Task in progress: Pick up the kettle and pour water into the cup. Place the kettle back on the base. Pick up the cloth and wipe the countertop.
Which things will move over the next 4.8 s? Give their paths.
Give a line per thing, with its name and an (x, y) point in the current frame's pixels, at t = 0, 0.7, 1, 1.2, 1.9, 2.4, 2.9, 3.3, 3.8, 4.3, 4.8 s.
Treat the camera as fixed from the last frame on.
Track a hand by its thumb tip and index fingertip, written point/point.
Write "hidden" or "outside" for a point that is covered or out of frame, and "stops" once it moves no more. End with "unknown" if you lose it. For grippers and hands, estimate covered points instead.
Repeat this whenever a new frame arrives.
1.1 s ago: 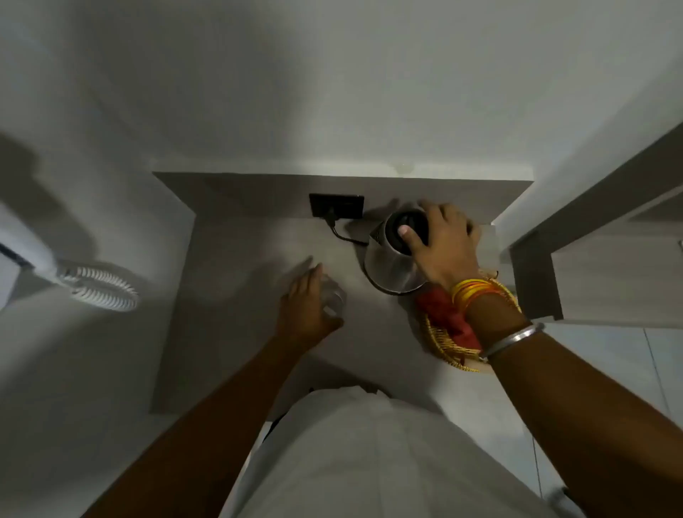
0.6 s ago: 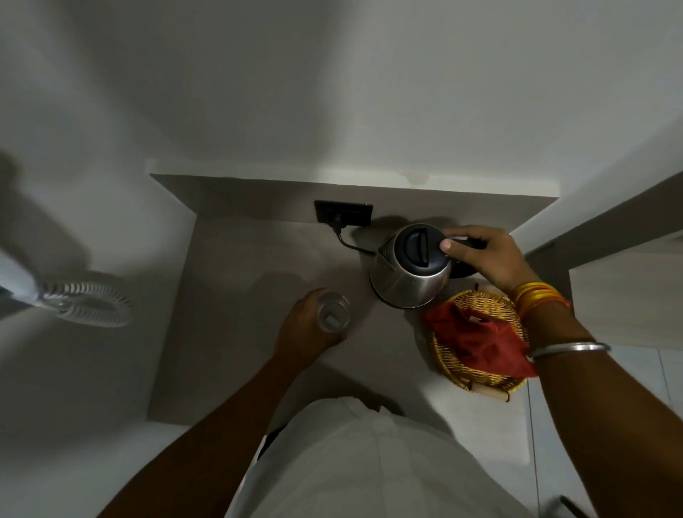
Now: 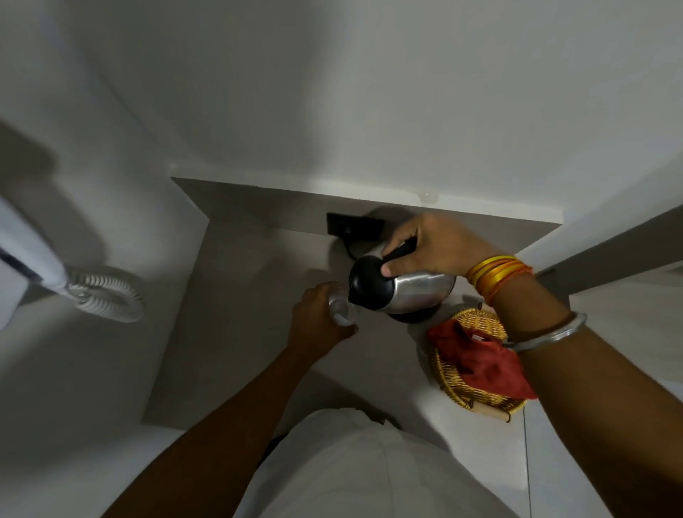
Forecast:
steel electric kettle: (399, 282) (396, 267) (407, 266) (408, 264) (420, 236) (415, 243) (416, 274) (419, 271) (419, 273) stops
right hand: (384, 268)/(384, 255) (346, 269)/(359, 246) (349, 271)/(360, 248) (348, 270)/(361, 245) (343, 266)/(351, 234) (342, 265)/(353, 234) (407, 256)/(406, 246) (447, 244)/(442, 238) (467, 253)/(460, 250) (505, 259)/(493, 252) (453, 357)/(471, 336)

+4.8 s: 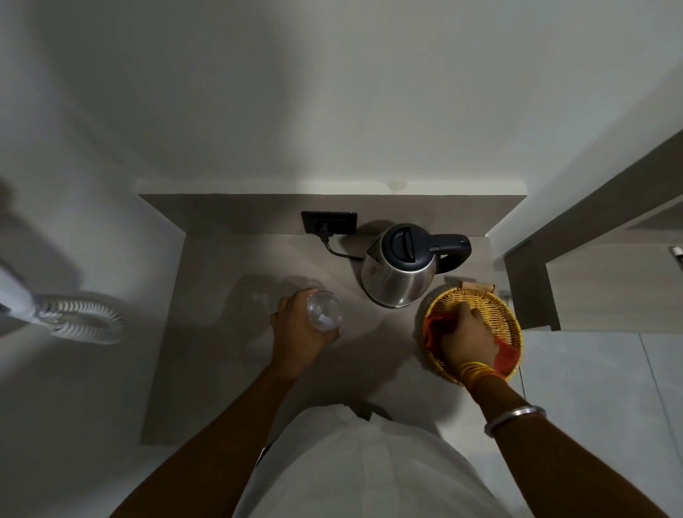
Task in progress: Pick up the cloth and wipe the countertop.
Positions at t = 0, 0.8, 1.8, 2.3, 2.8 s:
clear glass cup: (323, 311) (284, 306) (280, 275) (289, 282) (308, 302)
red cloth: (470, 342) (344, 306) (337, 366) (327, 333) (394, 314)
left hand: (345, 334)/(327, 291) (304, 328)/(278, 282) (306, 299)/(276, 252) (315, 304)/(292, 255) (329, 327)/(305, 276)
right hand: (441, 336)/(455, 313) (332, 313)/(337, 285) (328, 408)/(313, 380) (307, 359)/(290, 336) (386, 326)/(388, 312)

